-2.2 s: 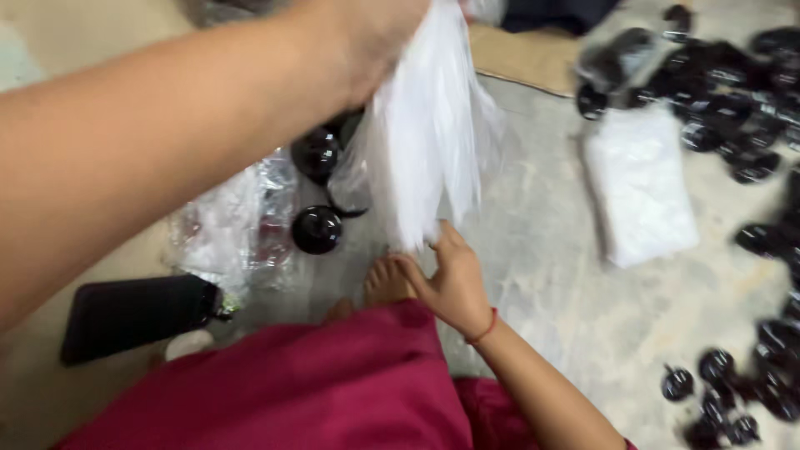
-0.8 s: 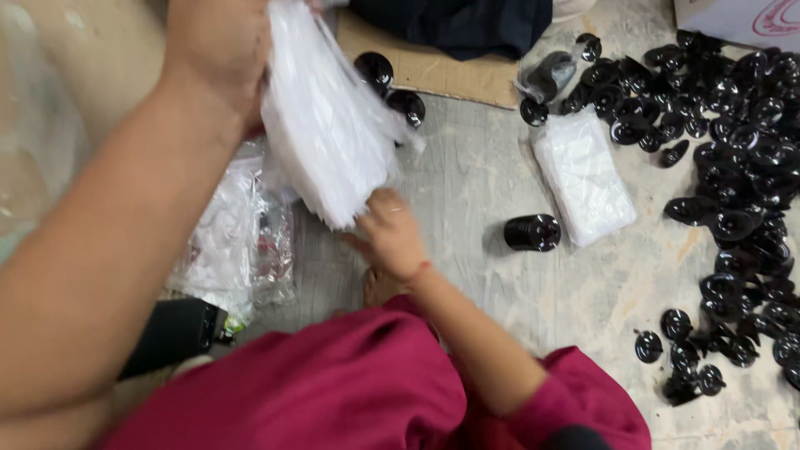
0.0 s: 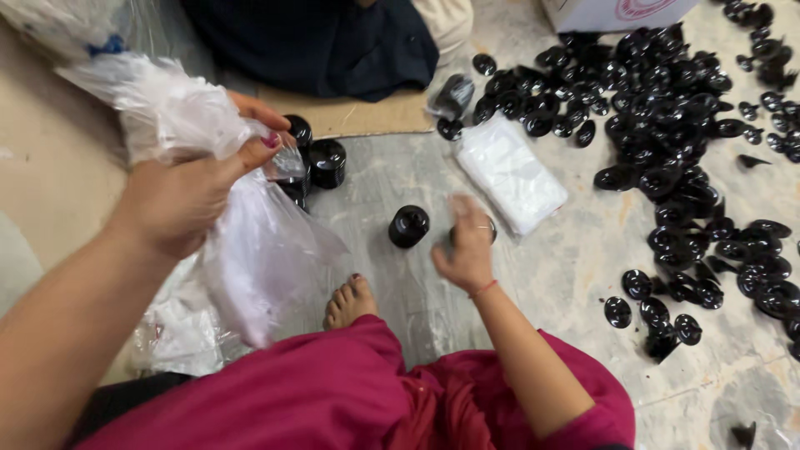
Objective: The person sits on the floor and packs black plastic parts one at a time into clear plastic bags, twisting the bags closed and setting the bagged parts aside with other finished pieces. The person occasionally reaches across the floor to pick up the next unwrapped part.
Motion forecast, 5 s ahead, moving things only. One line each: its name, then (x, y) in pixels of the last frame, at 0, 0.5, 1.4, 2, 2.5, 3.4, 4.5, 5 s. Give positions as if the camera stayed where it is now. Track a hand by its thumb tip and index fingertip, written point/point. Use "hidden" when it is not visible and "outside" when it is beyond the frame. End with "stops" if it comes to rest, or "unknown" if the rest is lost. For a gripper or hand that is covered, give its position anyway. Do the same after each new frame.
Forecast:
bunch of clear plastic bags: (231, 200) (325, 260) (455, 355) (429, 378) (433, 390) (412, 357) (478, 332) (449, 330)
stack of black plastic discs: (475, 230) (451, 260) (453, 285) (455, 304) (455, 304) (455, 304) (590, 326) (543, 310)
single clear plastic bag: hidden hidden (504, 338) (466, 343) (487, 360) (464, 331) (573, 322) (536, 307)
left hand: (276, 144)/(277, 124) (432, 233)/(461, 193) (465, 300)/(471, 270) (431, 315)/(422, 311) (445, 310)/(455, 321) (415, 298)/(410, 297) (523, 335)/(549, 308) (497, 313)/(499, 294)
right hand: (440, 243)/(456, 199) (445, 271)/(452, 237) (489, 296)/(485, 293) (480, 318)/(472, 311) (525, 315)/(514, 333) (469, 297)/(473, 299) (597, 343)/(600, 343) (571, 334)/(573, 328)

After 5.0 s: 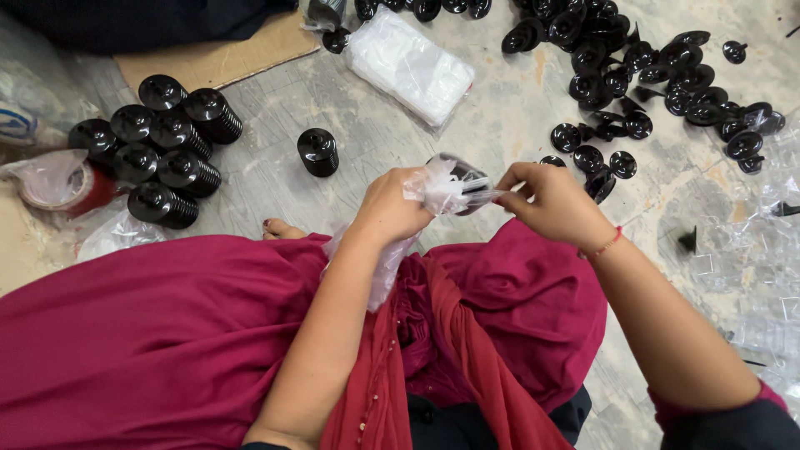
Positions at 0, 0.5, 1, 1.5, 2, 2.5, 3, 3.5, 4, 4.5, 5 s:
bunch of clear plastic bags: (394, 238) (413, 243) (418, 258) (440, 245) (428, 269) (440, 278) (443, 283) (437, 278) (427, 277) (430, 272) (426, 250)
stack of black plastic discs: (460, 185) (504, 224) (464, 180) (477, 185) (480, 239) (497, 256) (492, 262) (486, 267) (470, 264) (479, 253) hidden
single clear plastic bag: (465, 189) (511, 238) (467, 184) (480, 185) (483, 234) (497, 252) (492, 258) (486, 264) (472, 261) (479, 250) hidden
left hand: (432, 207)/(430, 189) (438, 198)/(447, 192) (446, 197)/(447, 199) (496, 239)/(502, 211) (473, 219)/(484, 223) (490, 246)/(498, 234) (487, 245)/(491, 239) (484, 246)/(488, 240) (472, 235)/(478, 232) stops
right hand: (501, 201)/(503, 196) (524, 182)/(523, 174) (504, 183)/(501, 185) (504, 176)/(504, 171) (510, 211)/(507, 208) (505, 236)/(505, 228) (494, 253)/(491, 238) (499, 244)/(486, 229) (494, 242)/(491, 235) (481, 244)/(479, 236) (486, 260)/(482, 243)

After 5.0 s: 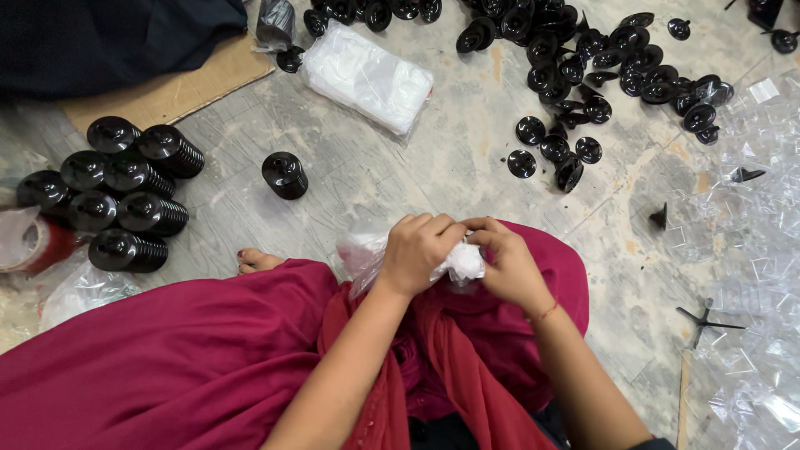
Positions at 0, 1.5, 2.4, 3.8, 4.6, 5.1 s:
bunch of clear plastic bags: (406, 260) (411, 285) (411, 287) (412, 287) (414, 247) (403, 240)
stack of black plastic discs: hidden (458, 263) (454, 270) (465, 271) (473, 227) (441, 214)
single clear plastic bag: hidden (458, 258) (454, 266) (465, 265) (473, 222) (441, 211)
left hand: (454, 242)/(458, 234) (449, 238)/(451, 235) (451, 258)/(456, 243) (452, 246)/(452, 232) (453, 230)/(446, 220) (427, 219)/(430, 206)
right hand: (468, 261)/(462, 245) (476, 233)/(476, 234) (464, 245)/(459, 235) (451, 266)/(451, 245) (520, 213)/(525, 205) (451, 206)/(445, 177)

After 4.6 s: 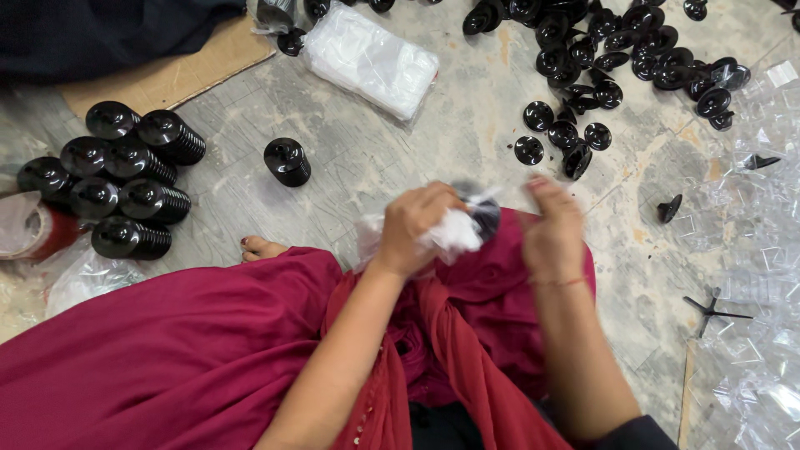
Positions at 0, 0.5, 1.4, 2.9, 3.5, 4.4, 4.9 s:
bunch of clear plastic bags: (419, 235) (407, 228) (400, 217) (339, 228) (344, 221) (290, 118) (371, 235)
flat packet of plastic bags: (371, 61) (371, 61) (371, 61) (371, 61) (371, 61) (371, 61) (408, 139)
stack of black plastic discs: (479, 215) (446, 201) (313, 48) stops
single clear plastic bag: (479, 210) (446, 199) (312, 48) stops
single clear plastic bag: hidden hidden hidden hidden (359, 173) (414, 178) (443, 180)
left hand: (458, 218)/(452, 208) (432, 207)/(435, 194) (367, 151)/(378, 142) (318, 203)/(308, 173) (353, 179)/(333, 156) (321, 114)/(323, 88) (406, 185)/(401, 186)
right hand: (526, 200)/(532, 193) (457, 193)/(450, 164) (387, 214)/(387, 174) (340, 214)/(330, 200) (354, 180)/(335, 182) unknown

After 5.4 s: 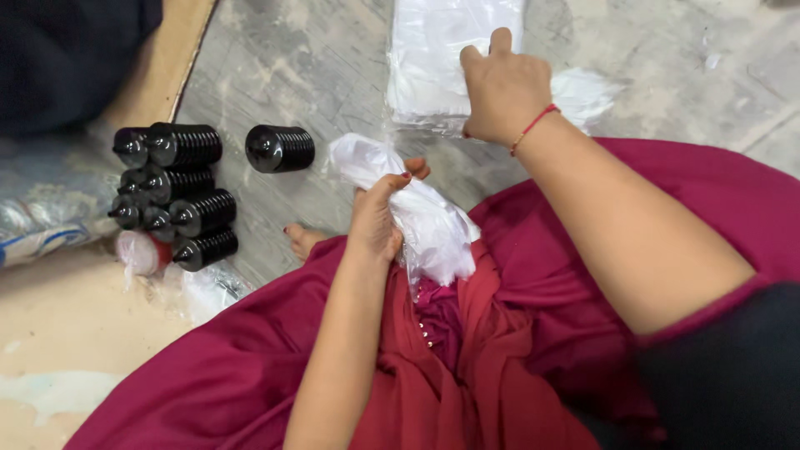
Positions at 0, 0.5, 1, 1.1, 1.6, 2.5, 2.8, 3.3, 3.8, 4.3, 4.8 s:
bunch of clear plastic bags: (410, 210) (391, 211) (371, 172) (377, 172) (538, 63) (503, 71) (518, 61) (521, 58) (502, 62) (432, 105) (462, 126)
flat packet of plastic bags: (450, 56) (456, 23) (456, 23) (456, 23) (451, 10) (412, 41) (408, 48) (398, 40) (385, 18) (382, 11) (388, 26)
single clear plastic bag: (578, 98) (443, 13) (371, 137) (375, 141) hidden hidden hidden hidden hidden hidden hidden
left hand: (402, 178)/(405, 159) (378, 157)/(377, 143) (315, 124)/(340, 90) (343, 115)/(373, 98) (443, 103)/(443, 51) (400, 114)/(414, 86) (433, 134)/(440, 117) (435, 124)/(434, 97) (398, 91)/(405, 74) (432, 100)/(411, 42) (429, 112)/(437, 48)
right hand: (474, 125)/(477, 75) (439, 57)/(450, 15) (375, 190)/(361, 126) (382, 174)/(370, 133) (545, 36)/(541, 9) (499, 42)/(493, 16) (524, 22)/outside (541, 5)/outside (519, 22)/outside (452, 112)/(434, 84) (460, 101)/(457, 76)

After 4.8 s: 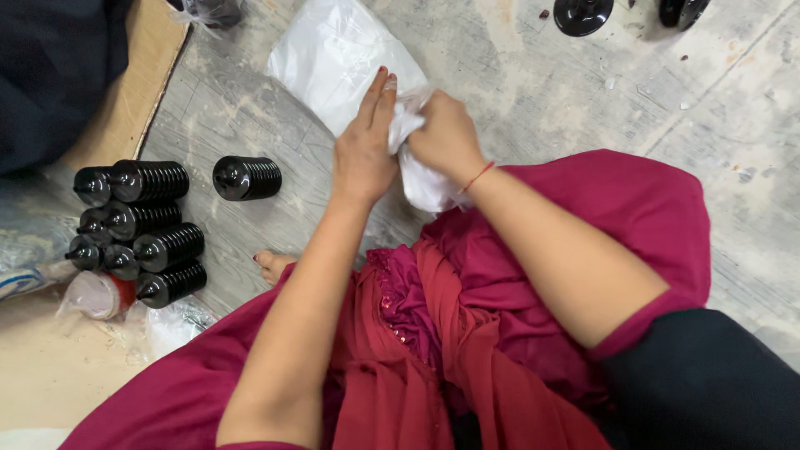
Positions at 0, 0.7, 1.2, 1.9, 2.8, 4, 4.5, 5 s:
bunch of clear plastic bags: (419, 150) (409, 107) (432, 81) (440, 60) (324, 116) (395, 151) (379, 171) (268, 242)
flat packet of plastic bags: (344, 65) (321, 81) (338, 104) (342, 93) (424, 79) stops
left hand: (388, 139)/(390, 83) (390, 124)/(366, 68) (403, 166)/(405, 104) (393, 162)/(398, 106) (320, 106)/(329, 86) (360, 140)/(370, 143) (334, 93)/(338, 138) (221, 206)/(239, 206)
right hand: (414, 128)/(410, 107) (403, 127)/(427, 91) (406, 124)/(402, 118) (427, 103)/(443, 102) (374, 168)/(374, 165) (389, 137)/(403, 153) (395, 138)/(405, 153) (309, 160)/(319, 185)

